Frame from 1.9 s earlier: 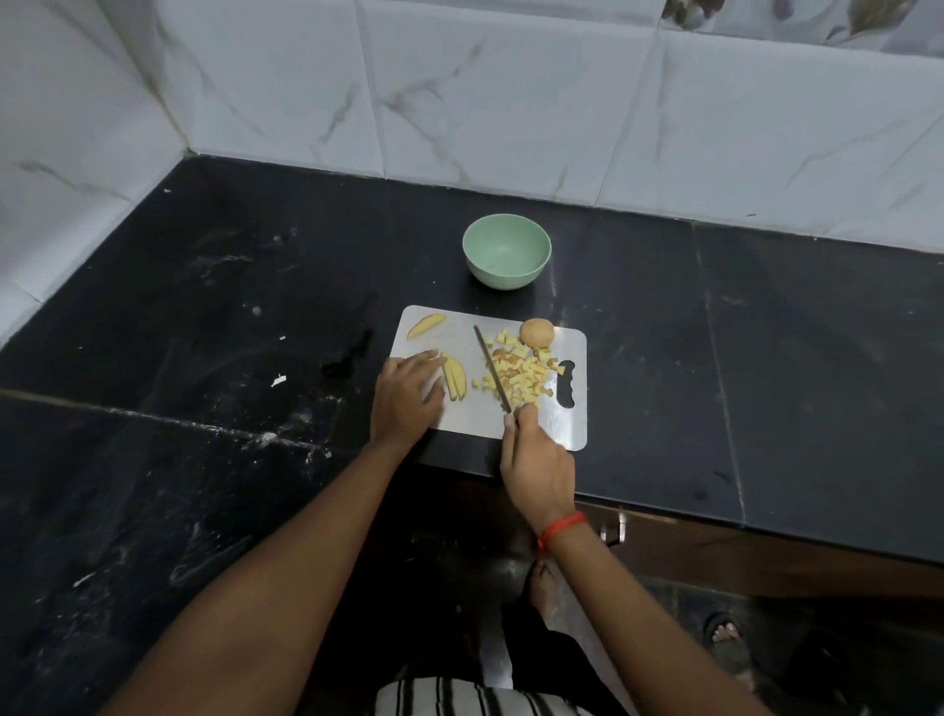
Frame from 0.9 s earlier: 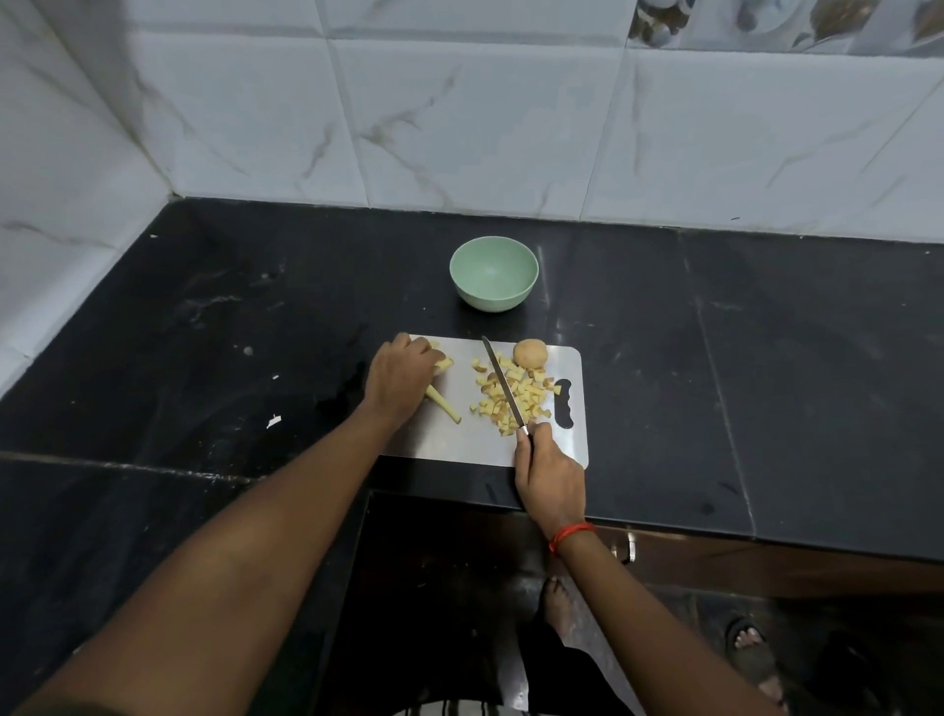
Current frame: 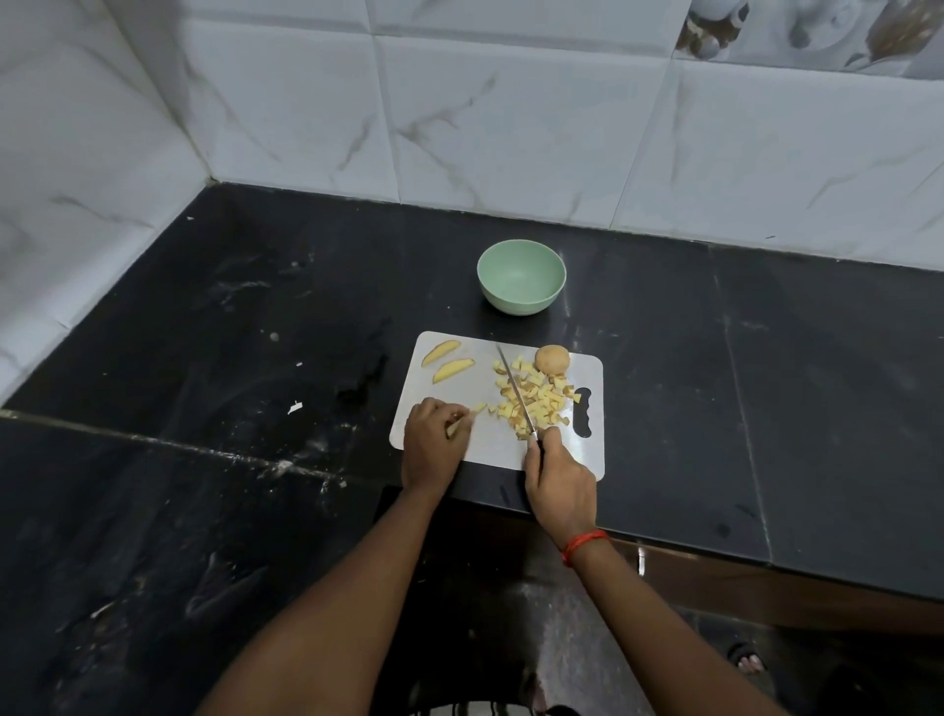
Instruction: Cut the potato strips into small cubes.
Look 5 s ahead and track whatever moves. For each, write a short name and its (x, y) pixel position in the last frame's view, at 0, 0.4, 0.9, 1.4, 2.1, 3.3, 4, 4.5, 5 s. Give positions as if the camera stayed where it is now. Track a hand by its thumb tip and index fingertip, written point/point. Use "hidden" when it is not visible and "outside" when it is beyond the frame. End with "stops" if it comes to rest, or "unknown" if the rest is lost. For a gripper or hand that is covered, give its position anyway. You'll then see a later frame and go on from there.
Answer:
kitchen knife: (521, 399) (492, 420) (495, 433) (497, 422) (503, 415) (495, 418) stops
right hand: (537, 439)/(542, 453) (510, 461)/(514, 466) (514, 488)/(521, 482) (515, 468)/(521, 474) (519, 470)/(524, 462) (516, 461)/(521, 458) (515, 468)/(522, 467) (511, 478)/(516, 461) (514, 461)/(518, 461)

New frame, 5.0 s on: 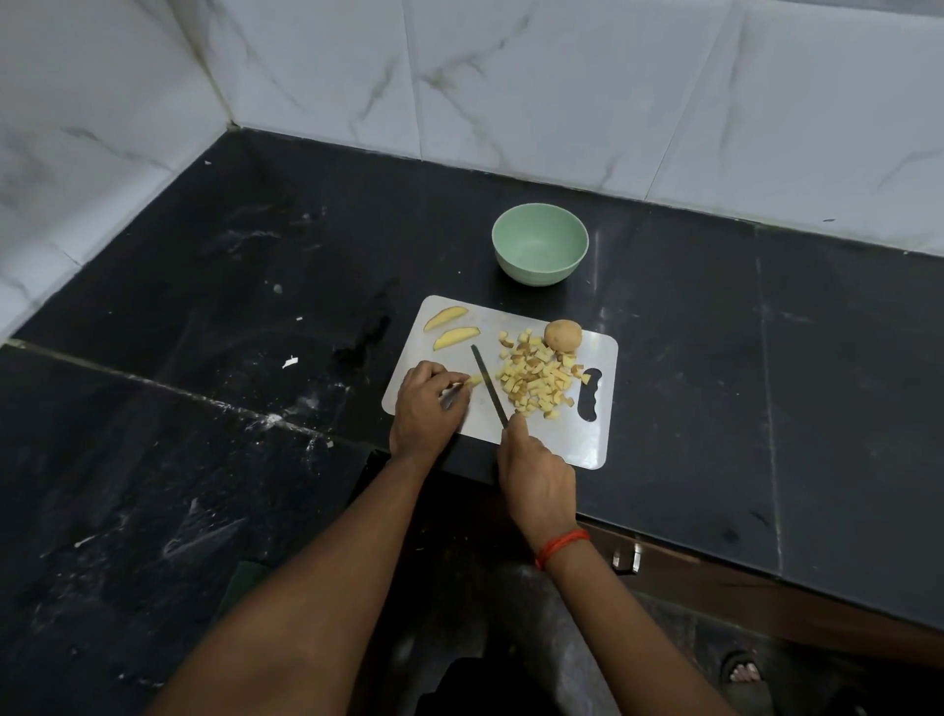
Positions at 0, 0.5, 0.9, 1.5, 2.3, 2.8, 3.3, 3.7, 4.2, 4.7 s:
kitchen knife: (493, 393) (498, 391) (492, 376) (475, 394) (525, 370) (530, 367) (528, 368) (528, 368) (525, 370) (491, 387)
potato strip: hidden hidden hidden hidden hidden hidden hidden (469, 355) (471, 390) (465, 395)
left hand: (467, 387)/(462, 379) (467, 384)/(460, 381) (466, 383)/(460, 385) (464, 383)/(459, 390) (465, 384)/(458, 374) (470, 348)/(471, 330) (458, 345)/(459, 337) (466, 364)/(460, 356) (476, 393)/(471, 388) (475, 392)/(471, 387)
right hand: (509, 438)/(513, 439) (505, 465)/(512, 450) (505, 410)/(510, 399) (492, 465)/(494, 439) (541, 413)/(543, 414) (545, 413)/(549, 421) (543, 413)/(548, 422) (542, 412)/(546, 421) (538, 415)/(545, 422) (506, 420)/(511, 405)

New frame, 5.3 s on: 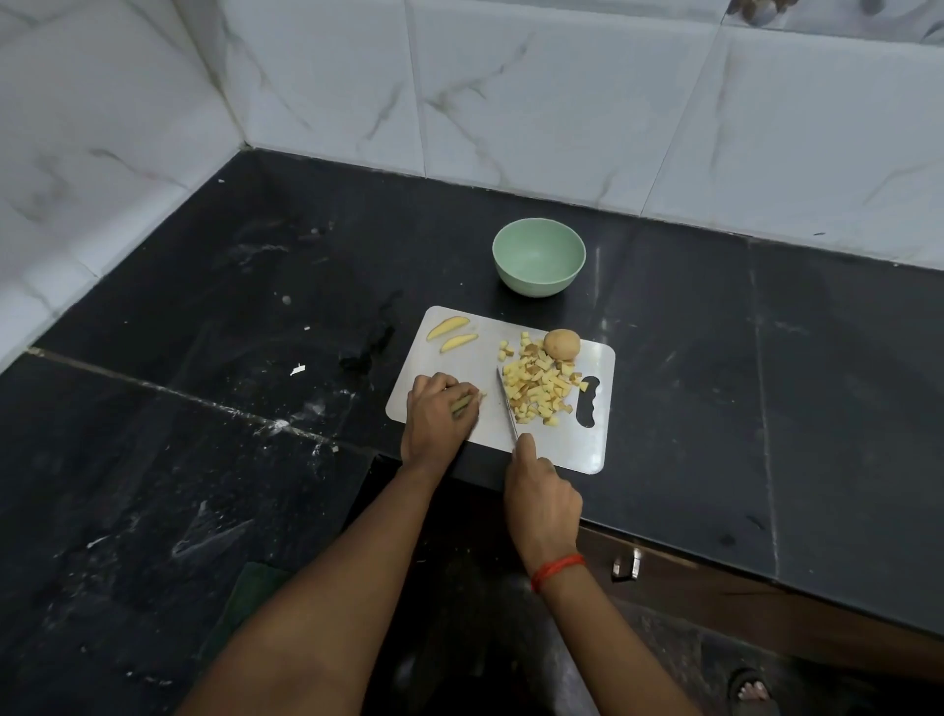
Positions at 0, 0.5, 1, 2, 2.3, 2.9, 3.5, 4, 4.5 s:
kitchen knife: (509, 410) (497, 399) (494, 413) (495, 401) (500, 417) (494, 407) (493, 423) stops
right hand: (520, 482)/(525, 471) (509, 436)/(516, 434) (510, 475)/(515, 463) (507, 437)/(514, 438) (514, 454)/(520, 456) (505, 441)/(514, 447) (511, 470)/(514, 470) (513, 461)/(523, 470) (513, 454)/(521, 458)

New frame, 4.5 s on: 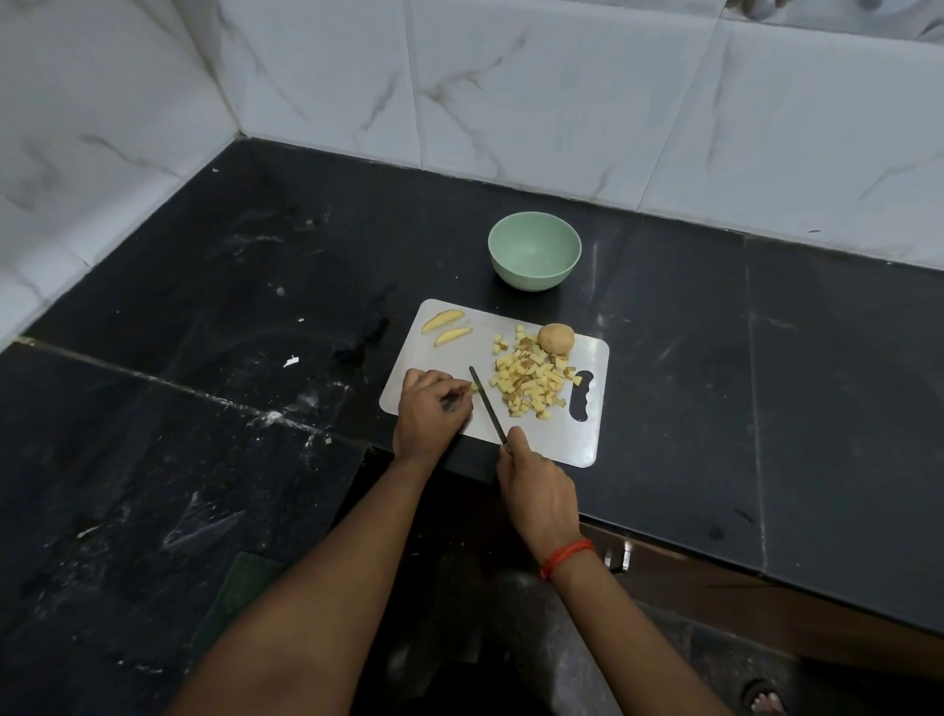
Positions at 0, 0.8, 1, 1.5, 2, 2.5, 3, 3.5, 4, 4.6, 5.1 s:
kitchen knife: (491, 410) (488, 407) (489, 411) (498, 406) (490, 409) (520, 409) (570, 362) (570, 360) (547, 367) (480, 387) (495, 398)
potato strip: (451, 335) (451, 335) (451, 335) (451, 335) (451, 335) (451, 335) (451, 335) (459, 332) (461, 384) (456, 384) (453, 385)
left hand: (469, 395)/(466, 386) (470, 393)/(466, 385) (469, 393)/(466, 386) (470, 396)/(467, 387) (470, 394)/(467, 390) (470, 395)/(468, 388) (481, 369)/(486, 354) (456, 340)/(457, 324) (459, 386)/(459, 378) (462, 382)/(462, 378) (458, 390)/(455, 376)
right hand: (505, 447)/(514, 451) (500, 442)/(507, 447) (503, 446)/(511, 447) (509, 445)/(520, 456) (507, 443)/(516, 444) (534, 454)/(544, 465) (578, 405)/(583, 421) (577, 405)/(581, 420) (560, 412)/(565, 425) (495, 424)/(503, 419) (504, 443)/(511, 450)

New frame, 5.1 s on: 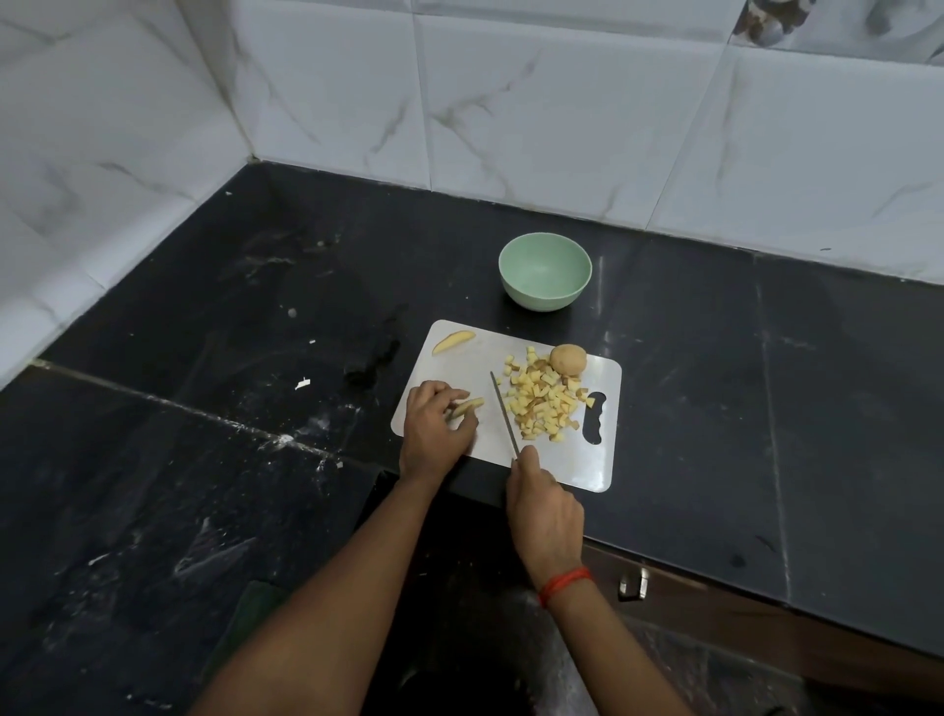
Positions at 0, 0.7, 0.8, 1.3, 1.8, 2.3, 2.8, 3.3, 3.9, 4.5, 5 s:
kitchen knife: (507, 421) (496, 426) (496, 427) (503, 420) (495, 421) (506, 417) (496, 422) (490, 416) (507, 427) (486, 414) (516, 426)
right hand: (517, 467)/(524, 474) (513, 471)/(518, 468) (511, 472)/(515, 466) (513, 475)/(522, 475) (511, 463)/(515, 458) (516, 479)/(523, 471) (511, 464)/(520, 467) (509, 453)/(512, 434) (518, 471)/(532, 478) (509, 486)/(511, 456) (531, 469)/(544, 477)

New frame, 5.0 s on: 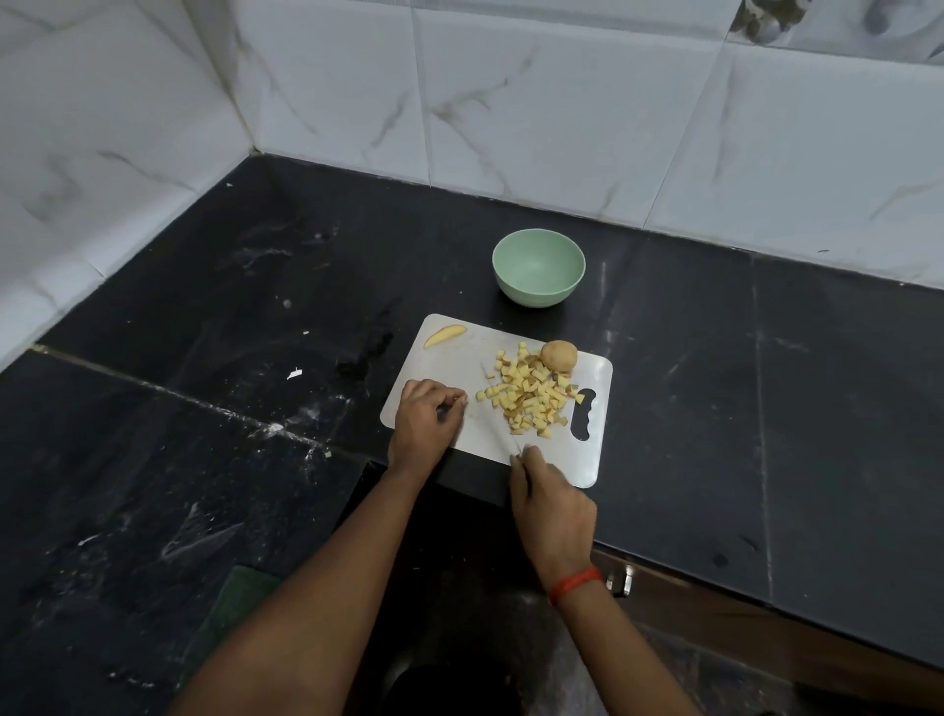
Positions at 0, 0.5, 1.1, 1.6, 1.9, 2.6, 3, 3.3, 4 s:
kitchen knife: (503, 419) (545, 390) (545, 399) (553, 382) (495, 390) (503, 389) (504, 387) (505, 387) (483, 385)
potato wedge with skin: (444, 335) (444, 335) (457, 345) (455, 399) (460, 402) (450, 408) (460, 406) stops
left hand: (461, 399)/(459, 395) (485, 387)/(486, 376) (452, 345)/(455, 338) (460, 408)/(460, 392) (463, 405)/(465, 394) (447, 413)/(460, 385) (465, 410)/(473, 368) (438, 414)/(459, 392) (457, 413)/(460, 396)
right hand: (517, 462)/(528, 471) (554, 432)/(561, 439) (554, 432)/(559, 436) (559, 432)/(565, 437) (510, 437)/(517, 443) (513, 438)/(520, 446) (513, 438)/(520, 447) (515, 437)/(521, 444) (497, 421)/(504, 425)

